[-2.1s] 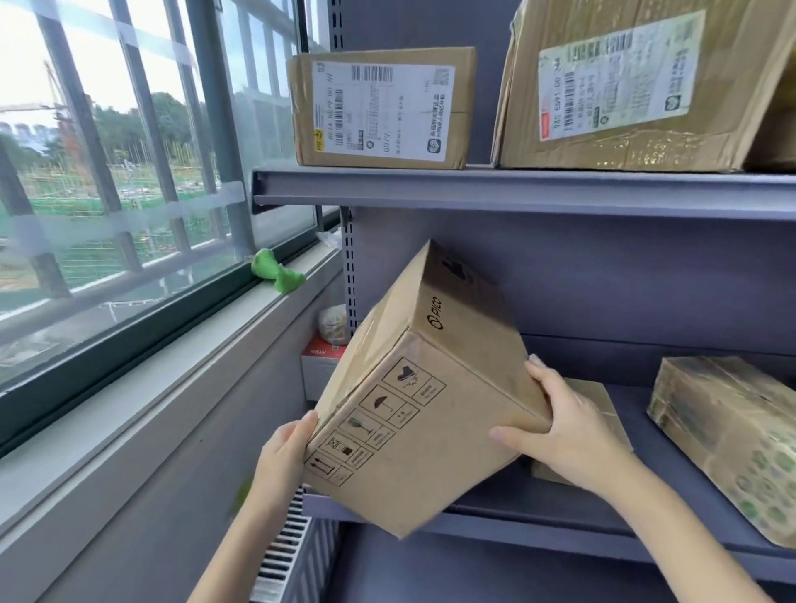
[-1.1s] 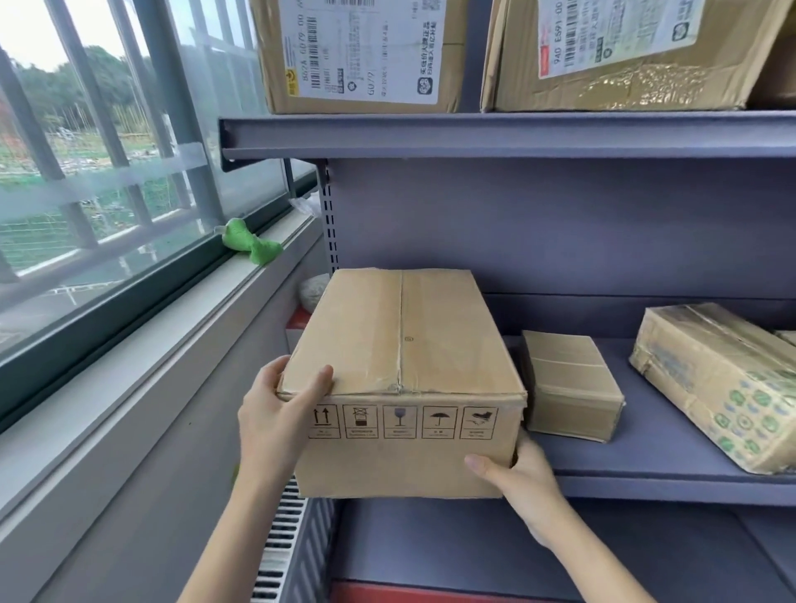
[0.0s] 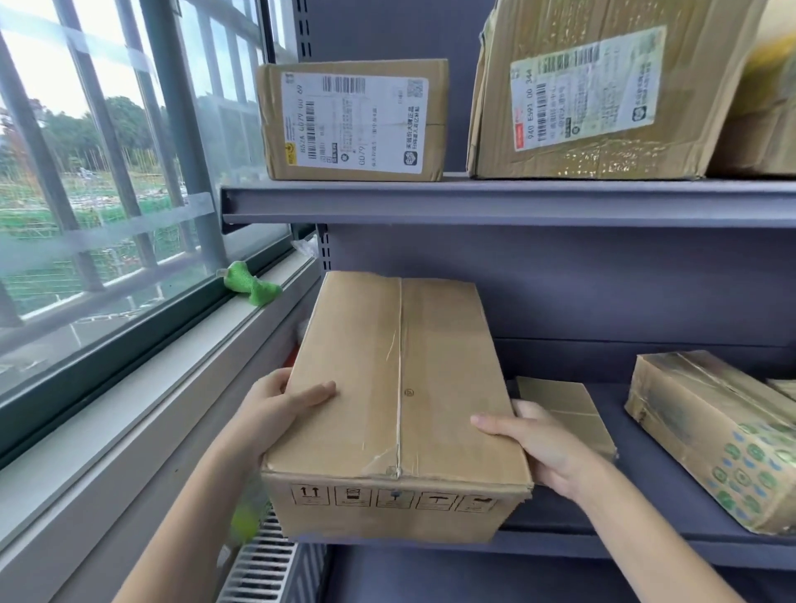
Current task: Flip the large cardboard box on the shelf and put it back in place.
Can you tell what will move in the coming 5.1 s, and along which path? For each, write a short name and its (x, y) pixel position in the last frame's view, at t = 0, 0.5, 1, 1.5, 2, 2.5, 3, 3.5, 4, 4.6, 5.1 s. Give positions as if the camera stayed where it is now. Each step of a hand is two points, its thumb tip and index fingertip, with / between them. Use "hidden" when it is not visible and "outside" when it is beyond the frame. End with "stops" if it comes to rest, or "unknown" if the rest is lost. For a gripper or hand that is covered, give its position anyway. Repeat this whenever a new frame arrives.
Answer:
large PICO cardboard box: (398, 404) (422, 389) (425, 394) (422, 395) (417, 391) (421, 352) (407, 381) (407, 433) (405, 439) (408, 424) (414, 419)
left hand: (334, 387)/(323, 382) (358, 436)/(328, 380) (376, 466)/(334, 401) (311, 256)/(327, 275) (322, 320)/(326, 299) (312, 420)/(282, 327) (302, 438)/(273, 362) (330, 471)/(312, 441) (337, 509)/(310, 484) (327, 476)/(290, 458) (381, 475)/(335, 419)
right hand: (467, 424)/(465, 412) (491, 462)/(500, 407) (488, 483)/(508, 439) (560, 274)/(515, 303) (525, 335)/(506, 336) (550, 432)/(529, 328) (519, 462)/(524, 347) (484, 534)/(489, 444) (470, 510)/(513, 418) (482, 524)/(500, 440) (469, 516)/(481, 453)

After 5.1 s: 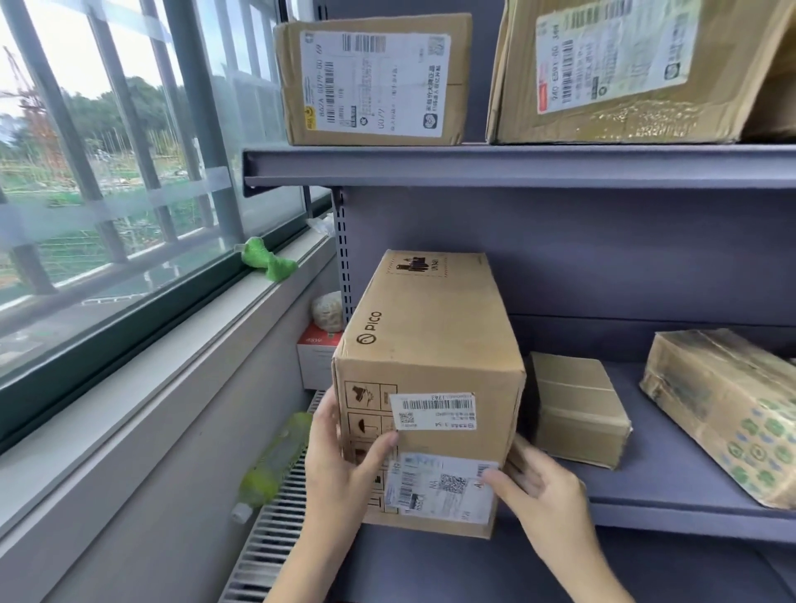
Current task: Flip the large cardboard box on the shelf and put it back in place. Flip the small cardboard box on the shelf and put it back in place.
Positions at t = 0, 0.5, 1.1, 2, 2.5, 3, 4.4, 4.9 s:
large PICO cardboard box: (429, 385) (424, 388) (449, 383) (422, 386) (418, 380) (412, 381) (546, 380) (546, 380)
small box with blue-edged label: (578, 409) (578, 409) (578, 409) (578, 409) (578, 409) (578, 409) (551, 391) (617, 380)
left hand: (397, 436)/(353, 382) (393, 529)/(381, 504) (368, 411)/(338, 376) (354, 435)/(322, 393) (374, 419)/(359, 364) (371, 418)/(357, 369) (564, 463)/(567, 438) (610, 423)/(608, 391)
right hand: (481, 479)/(495, 420) (432, 398)/(441, 320) (530, 437)/(559, 381) (485, 458)/(493, 433) (468, 417)/(486, 356) (470, 419)/(488, 367) (524, 401)/(514, 359) (606, 395)/(595, 365)

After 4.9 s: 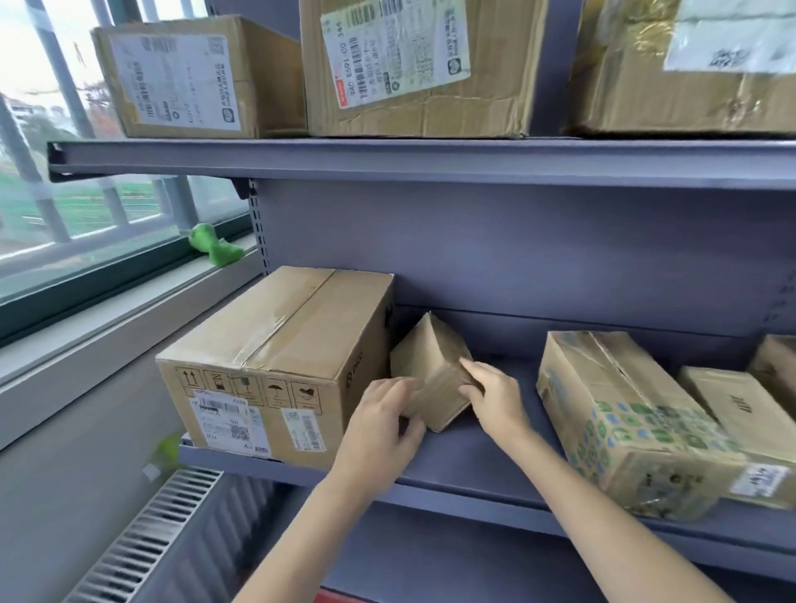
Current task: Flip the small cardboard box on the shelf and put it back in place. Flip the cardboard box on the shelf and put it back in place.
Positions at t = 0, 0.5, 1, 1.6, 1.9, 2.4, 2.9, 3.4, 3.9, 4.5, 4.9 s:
small box with blue-edged label: (433, 370) (463, 398) (477, 383) (469, 412) (460, 404) (468, 419) (463, 400) (467, 390) (455, 388) stops
box with green-patterned tape: (628, 420) (628, 420) (628, 420) (628, 420) (628, 420) (628, 420) (628, 420) (628, 420) (628, 420) (616, 424) (645, 433)
left hand: (413, 410)/(420, 380) (438, 423)/(436, 387) (469, 400)/(451, 322) (459, 411)/(434, 343) (446, 405)/(381, 339) (448, 425)/(434, 365) (435, 405)/(448, 358) (449, 403)/(454, 346) (586, 479)/(585, 415) (604, 492)/(576, 404) (626, 450)/(588, 338)
right hand: (464, 388)/(462, 358) (505, 436)/(503, 421) (514, 372)/(523, 366) (491, 411)/(519, 367) (499, 418)/(520, 379) (493, 437)/(505, 403) (480, 408)/(486, 358) (502, 416)/(499, 358) (708, 473)/(765, 441) (654, 482)/(719, 419) (659, 449)/(780, 345)

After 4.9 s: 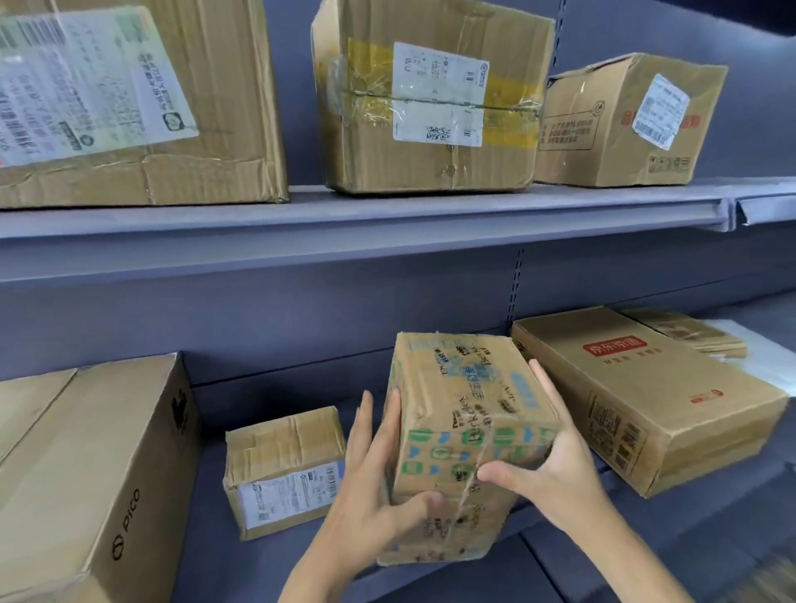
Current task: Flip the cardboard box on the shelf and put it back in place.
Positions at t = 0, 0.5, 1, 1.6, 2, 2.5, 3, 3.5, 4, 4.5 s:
box with green-patterned tape: (463, 441) (443, 470) (495, 441) (515, 429) (494, 452) (477, 436) (458, 433) (473, 461) (447, 434) (431, 422)
left hand: (452, 495)/(398, 387) (433, 482)/(393, 391) (463, 440)/(425, 395) (446, 449)/(423, 432) (447, 500)/(372, 419) (476, 482)/(422, 408) (444, 444)/(426, 427) (468, 477)/(428, 439) (454, 481)/(409, 420) (434, 470)/(393, 413)
right hand: (475, 483)/(525, 358) (491, 457)/(483, 392) (577, 490)/(528, 467) (584, 417)/(601, 369) (561, 418)/(570, 368) (521, 407)/(525, 354) (481, 483)/(489, 412) (497, 517)/(505, 414) (464, 462)/(472, 394) (463, 457)/(463, 414)

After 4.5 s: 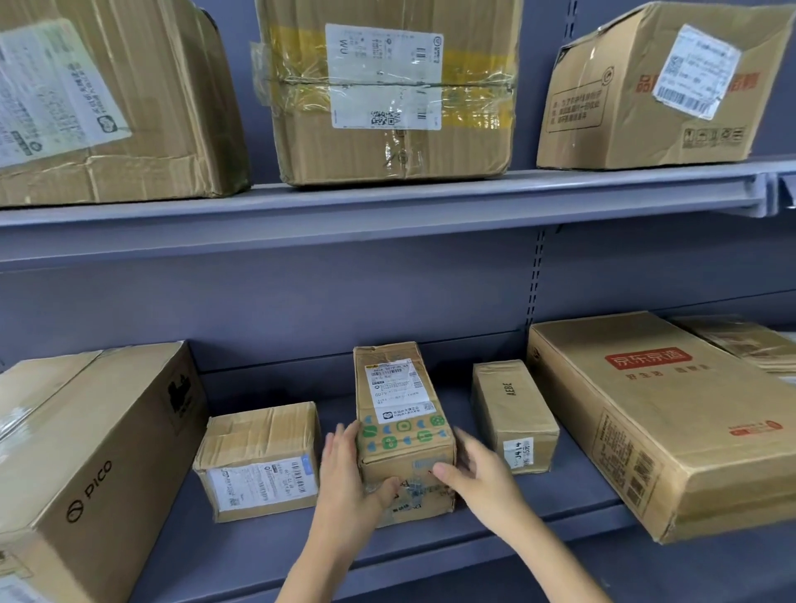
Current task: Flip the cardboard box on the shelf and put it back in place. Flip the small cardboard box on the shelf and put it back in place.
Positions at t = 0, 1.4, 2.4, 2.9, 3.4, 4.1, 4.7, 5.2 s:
small box with numbered sticker: (515, 414) (584, 436) (618, 523) (650, 553) (642, 539) (603, 522) (573, 511) (549, 461)
left hand: (395, 480)/(360, 416) (532, 504)/(535, 410) (534, 546)/(438, 458) (563, 561)/(514, 504) (538, 516)/(514, 438) (531, 548)/(504, 522) (531, 543)/(525, 500) (512, 491)/(512, 435)
right hand: (432, 470)/(443, 424) (571, 477)/(581, 393) (660, 529)/(637, 443) (673, 601)/(676, 577) outside/(671, 508) (631, 549)/(665, 467) (596, 531)/(619, 456) (585, 494)/(557, 426)

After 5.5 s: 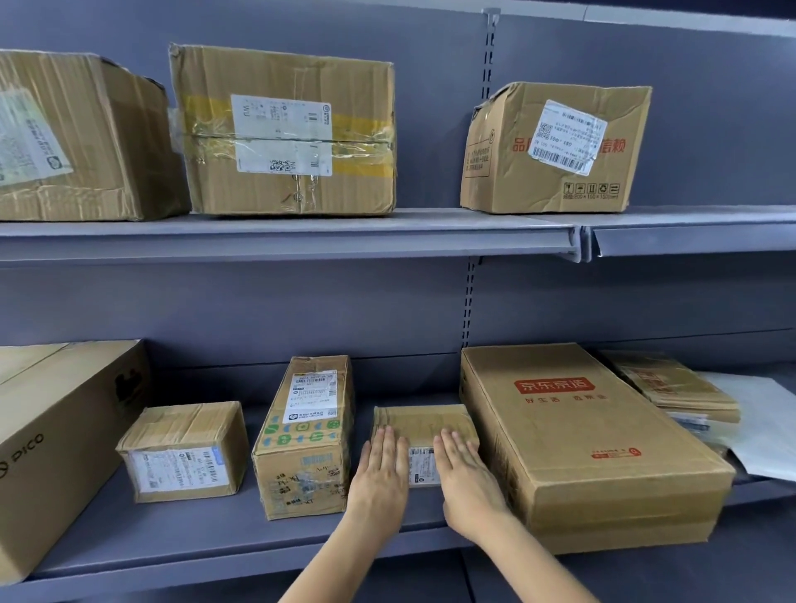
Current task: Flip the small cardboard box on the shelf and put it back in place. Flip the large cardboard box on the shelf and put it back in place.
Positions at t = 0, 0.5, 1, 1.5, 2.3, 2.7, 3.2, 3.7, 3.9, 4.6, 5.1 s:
small box with numbered sticker: (423, 444) (426, 428) (438, 441) (438, 441) (438, 441) (438, 441) (438, 441) (438, 441) (438, 441) hidden hidden
large flat box with red logo: (587, 441) (587, 441) (587, 441) (577, 445) (641, 406) (681, 418) (602, 419) (607, 422) (597, 417) (577, 409) (598, 405)
left hand: (390, 477)/(398, 425) (396, 467)/(393, 417) (432, 507)/(430, 444) (535, 524)/(499, 461) (696, 511)/(609, 416) (731, 445)/(649, 358) (604, 461)/(558, 421) (636, 418)/(626, 330) (649, 403)/(661, 340) (608, 394)/(602, 330) (621, 429)/(599, 362)
right hand: (454, 483)/(438, 421) (452, 469)/(437, 409) (517, 468)/(510, 404) (707, 507)/(765, 462) outside outside (757, 434)/(747, 413) (696, 505)/(686, 490) (690, 515)/(675, 510) (708, 530)/(717, 518) (784, 517)/(778, 489)

